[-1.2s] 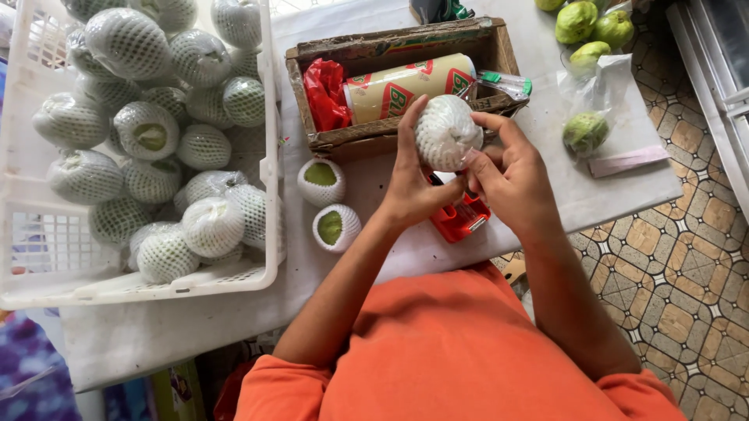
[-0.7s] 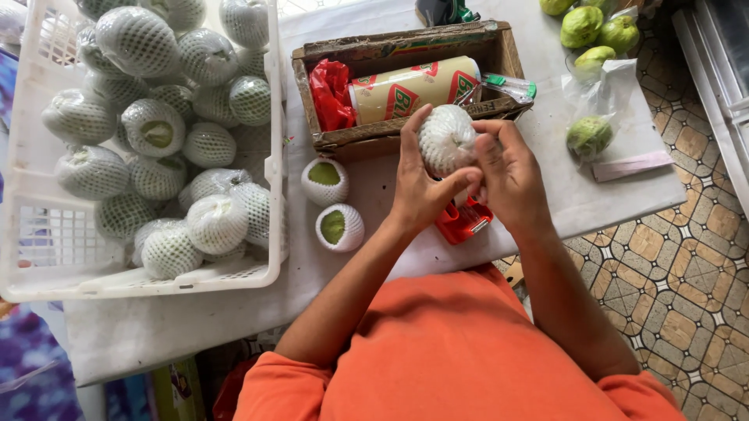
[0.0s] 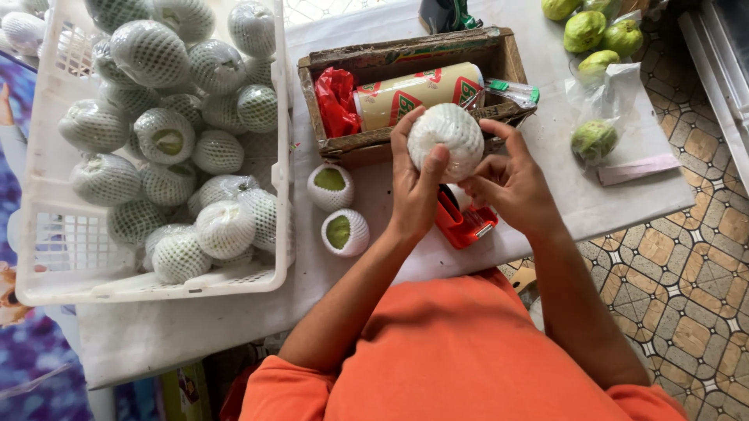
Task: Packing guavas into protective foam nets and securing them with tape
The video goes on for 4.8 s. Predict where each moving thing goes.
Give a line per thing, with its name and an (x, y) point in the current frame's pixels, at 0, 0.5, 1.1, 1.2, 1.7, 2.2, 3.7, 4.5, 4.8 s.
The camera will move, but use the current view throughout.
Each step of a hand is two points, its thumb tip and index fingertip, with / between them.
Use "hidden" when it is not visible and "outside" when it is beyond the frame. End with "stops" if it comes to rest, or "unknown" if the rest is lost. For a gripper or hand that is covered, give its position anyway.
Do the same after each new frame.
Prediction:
guava wrapped in white foam net and cling film: (446, 141) (488, 178) (490, 208) (490, 208) (479, 212) (488, 196) (484, 195) (473, 192) (496, 190)
left hand: (444, 152)/(421, 110) (473, 192)/(461, 137) (479, 199)/(481, 192) (480, 200)/(475, 197) (466, 196)/(467, 178) (453, 177)/(464, 170) (457, 179)/(469, 173) (442, 158)/(450, 154) (451, 160)/(466, 152)
right hand: (466, 179)/(482, 127) (538, 169)/(479, 139) (527, 218)/(470, 156) (527, 217)/(470, 158) (518, 211)/(466, 164) (523, 196)/(473, 162) (489, 232)/(502, 162) (456, 230)/(497, 158) (534, 213)/(521, 137)

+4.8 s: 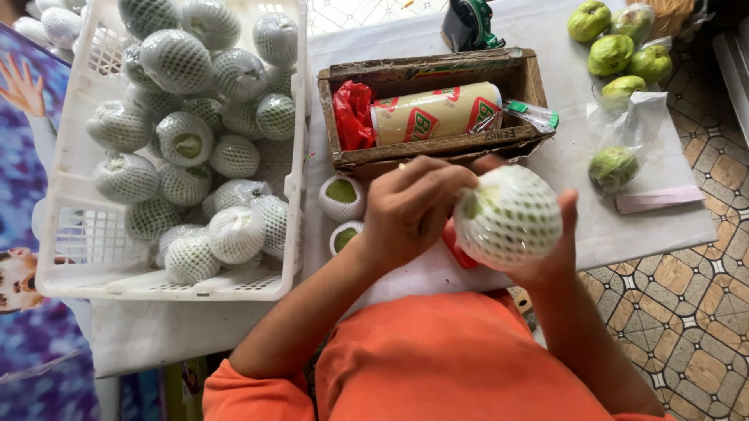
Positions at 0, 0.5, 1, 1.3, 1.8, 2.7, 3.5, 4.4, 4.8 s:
guava wrapped in white foam net and cling film: (507, 219) (479, 230) (486, 241) (477, 230) (464, 189) (484, 194) (458, 175) (460, 174) (471, 180)
left hand: (463, 187)/(478, 179) (459, 192)/(477, 186) (462, 211)/(487, 208) (448, 203)/(472, 201) (435, 171)/(432, 168) (467, 210)/(471, 175) (473, 201)/(432, 166) (474, 204)/(429, 135) (493, 213)/(448, 139)
right hand: (545, 244)/(537, 165) (546, 191)/(496, 184) (526, 193)/(491, 178) (518, 199)/(502, 191) (480, 222)/(493, 162) (512, 222)/(528, 166) (489, 242)/(488, 251) (501, 267)/(493, 265) (506, 225)/(502, 164)

